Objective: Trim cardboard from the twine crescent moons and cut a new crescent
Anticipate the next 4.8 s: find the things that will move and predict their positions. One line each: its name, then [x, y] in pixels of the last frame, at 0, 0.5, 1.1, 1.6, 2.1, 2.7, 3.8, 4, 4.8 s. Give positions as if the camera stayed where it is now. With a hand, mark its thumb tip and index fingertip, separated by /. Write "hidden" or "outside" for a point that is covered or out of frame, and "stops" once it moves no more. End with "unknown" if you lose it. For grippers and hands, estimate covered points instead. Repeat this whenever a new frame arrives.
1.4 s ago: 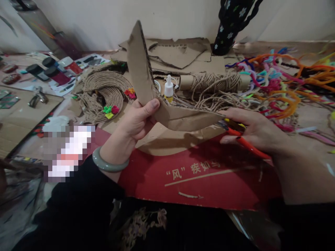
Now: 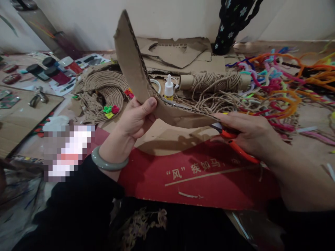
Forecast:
brown cardboard crescent: [160, 109] [161, 111] [163, 109] [165, 114] [163, 110] [163, 111] [167, 115] stops
left hand: [159, 94]/[155, 95] [161, 96]/[158, 96] [161, 96]/[159, 95] [165, 104]/[163, 99] [161, 98]/[159, 97] [163, 97]/[160, 95] [167, 105]/[165, 101] [166, 103]/[163, 102] [166, 100]/[166, 100]
right hand: [212, 135]/[205, 121] [210, 141]/[204, 121] [206, 136]/[204, 120] [211, 139]/[206, 120] [209, 137]/[204, 120] [206, 137]/[204, 122] [209, 135]/[206, 121] [212, 131]/[205, 121] [209, 130]/[205, 119]

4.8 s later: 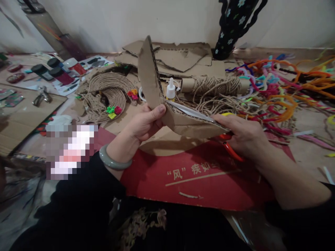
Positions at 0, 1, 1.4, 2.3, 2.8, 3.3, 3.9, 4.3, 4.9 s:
brown cardboard crescent: [169, 116] [172, 103] [189, 151] [197, 132] [197, 134] [197, 133] [196, 146] [173, 123] [168, 117]
scissors with red and yellow handles: [216, 124] [240, 108] [234, 109] [262, 92] [260, 93] [262, 94] [245, 115] [233, 122] [221, 129]
left hand: [169, 102]/[168, 102] [180, 119]/[182, 114] [200, 151]/[208, 142] unknown
right hand: [209, 132]/[205, 121] [220, 124]/[222, 113] [218, 124]/[219, 114] [235, 111]/[244, 98] [231, 111]/[238, 100] [232, 111]/[238, 100] [222, 129]/[225, 116] unknown

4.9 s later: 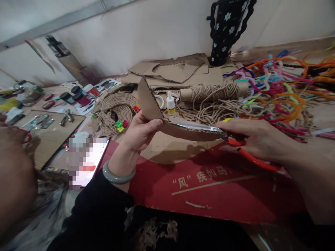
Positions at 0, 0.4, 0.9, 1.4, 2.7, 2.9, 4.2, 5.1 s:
left hand: [164, 121]/[160, 115] [164, 122]/[161, 115] [166, 122]/[161, 115] [165, 120]/[159, 113] [163, 120]/[161, 114] [164, 119]/[161, 109] stops

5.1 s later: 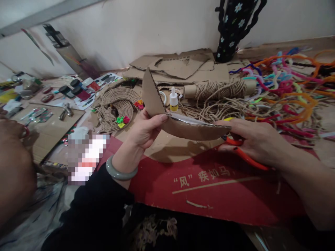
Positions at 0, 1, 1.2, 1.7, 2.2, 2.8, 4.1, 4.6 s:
scissors with red and yellow handles: [224, 137] [225, 136] [225, 136] [224, 138] [223, 139] [221, 140] [228, 121] [199, 136]
left hand: [169, 116]/[164, 105] [171, 116]/[164, 107] [170, 116]/[163, 108] [170, 115]/[163, 107] [167, 114]/[163, 108] [168, 114]/[164, 107] [171, 116]/[166, 111] [178, 123]/[174, 116]
right hand: [219, 145]/[212, 126] [219, 140]/[212, 125] [219, 139]/[213, 126] [217, 141]/[214, 124] [219, 136]/[215, 124] [219, 136]/[215, 124] [223, 129]/[222, 117] [220, 134]/[211, 124]

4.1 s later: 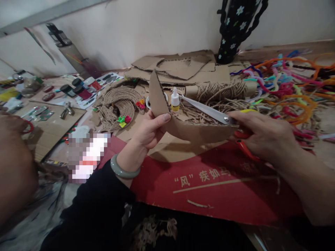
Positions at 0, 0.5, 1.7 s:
brown cardboard crescent: [175, 127] [175, 120] [199, 109]
scissors with red and yellow handles: [229, 121] [200, 136] [200, 136]
left hand: [174, 116]/[168, 111] [180, 122]/[176, 116] [178, 111]/[179, 117]
right hand: [224, 129]/[223, 117] [221, 134]/[212, 125] [227, 124]/[228, 120]

